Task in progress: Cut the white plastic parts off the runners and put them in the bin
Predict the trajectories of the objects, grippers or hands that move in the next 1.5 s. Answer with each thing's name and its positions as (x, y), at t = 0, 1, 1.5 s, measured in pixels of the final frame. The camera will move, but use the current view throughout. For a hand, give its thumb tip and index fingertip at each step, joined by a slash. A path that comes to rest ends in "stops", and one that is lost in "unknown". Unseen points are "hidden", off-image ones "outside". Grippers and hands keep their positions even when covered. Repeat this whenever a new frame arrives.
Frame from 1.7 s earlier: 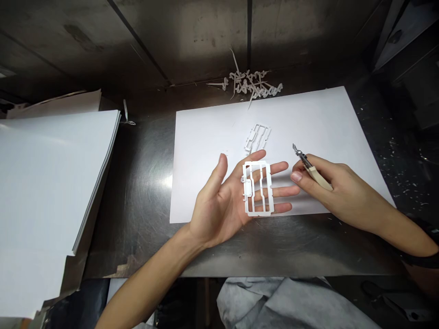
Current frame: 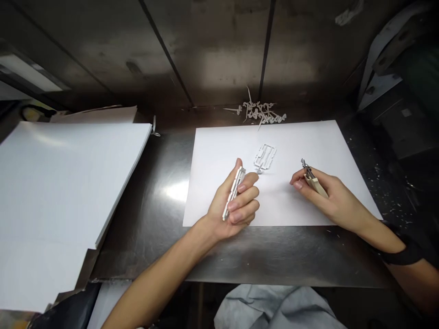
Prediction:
cream-handled cutting pliers: (312, 178) (337, 143) (349, 134)
white plastic frame part: (234, 193) (224, 195) (245, 188)
white plastic frame part: (265, 156) (288, 160) (348, 192)
curved white plastic runner: (259, 171) (294, 157) (351, 147)
left hand: (243, 158)/(239, 192) (238, 167)/(236, 191) (247, 165)/(250, 173)
right hand: (295, 183)/(294, 187) (305, 150)/(304, 150) (332, 153)/(339, 152)

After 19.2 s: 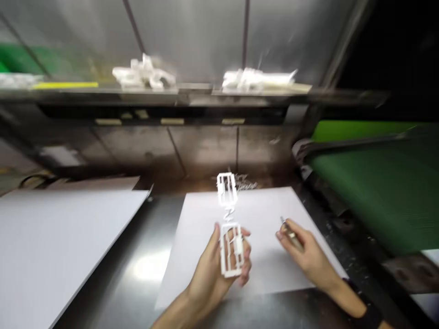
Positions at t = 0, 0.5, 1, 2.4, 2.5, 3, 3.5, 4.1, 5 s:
cream-handled cutting pliers: (289, 232) (295, 239) (291, 239) (298, 232) (296, 233) (292, 240) (279, 256) (277, 259) (280, 264)
white plastic frame part: (232, 249) (236, 254) (238, 257) (243, 264) (243, 264) (243, 266) (237, 255) (242, 257) (244, 261)
white plastic frame part with runner: (227, 189) (229, 200) (233, 200) (244, 210) (244, 210) (250, 209) (250, 205) (269, 213) (272, 218)
left hand: (224, 225)/(247, 240) (226, 227)/(253, 242) (229, 230)/(256, 244) (234, 233)/(257, 245) (233, 233)/(258, 246) (253, 251)/(259, 251) (250, 246)/(253, 258) (259, 257)/(256, 265) (261, 262)/(258, 271)
right hand: (276, 232)/(282, 243) (279, 237)/(287, 247) (277, 239)/(283, 249) (280, 236)/(283, 241) (280, 236)/(282, 240) (275, 237)/(280, 245) (269, 257)/(275, 260) (270, 265)/(281, 271) (270, 271)/(279, 279)

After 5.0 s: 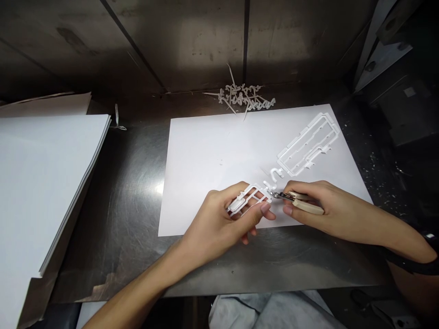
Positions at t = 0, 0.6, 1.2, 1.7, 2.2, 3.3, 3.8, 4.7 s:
cream-handled cutting pliers: (296, 200) (294, 200) (294, 205) (295, 208) (291, 206) (291, 175) (303, 213) (292, 222)
white plastic frame part: (249, 201) (248, 202) (250, 204) (254, 206) (249, 204) (222, 182) (247, 237) (256, 242)
white plastic frame part with runner: (308, 144) (305, 150) (308, 154) (324, 157) (328, 156) hidden (227, 170) (227, 170)
left hand: (277, 206)/(269, 212) (273, 205)/(267, 213) (275, 218)/(269, 216) (273, 213)/(269, 222) (272, 209)/(266, 220) (246, 182)/(234, 172) (282, 241)/(265, 246) (283, 247)/(269, 257)
right hand: (282, 207)/(290, 213) (281, 207)/(291, 214) (280, 215)/(294, 225) (282, 212)/(298, 221) (287, 206)/(302, 218) (279, 179)/(278, 181) (285, 211)/(276, 202) (280, 220)/(272, 207)

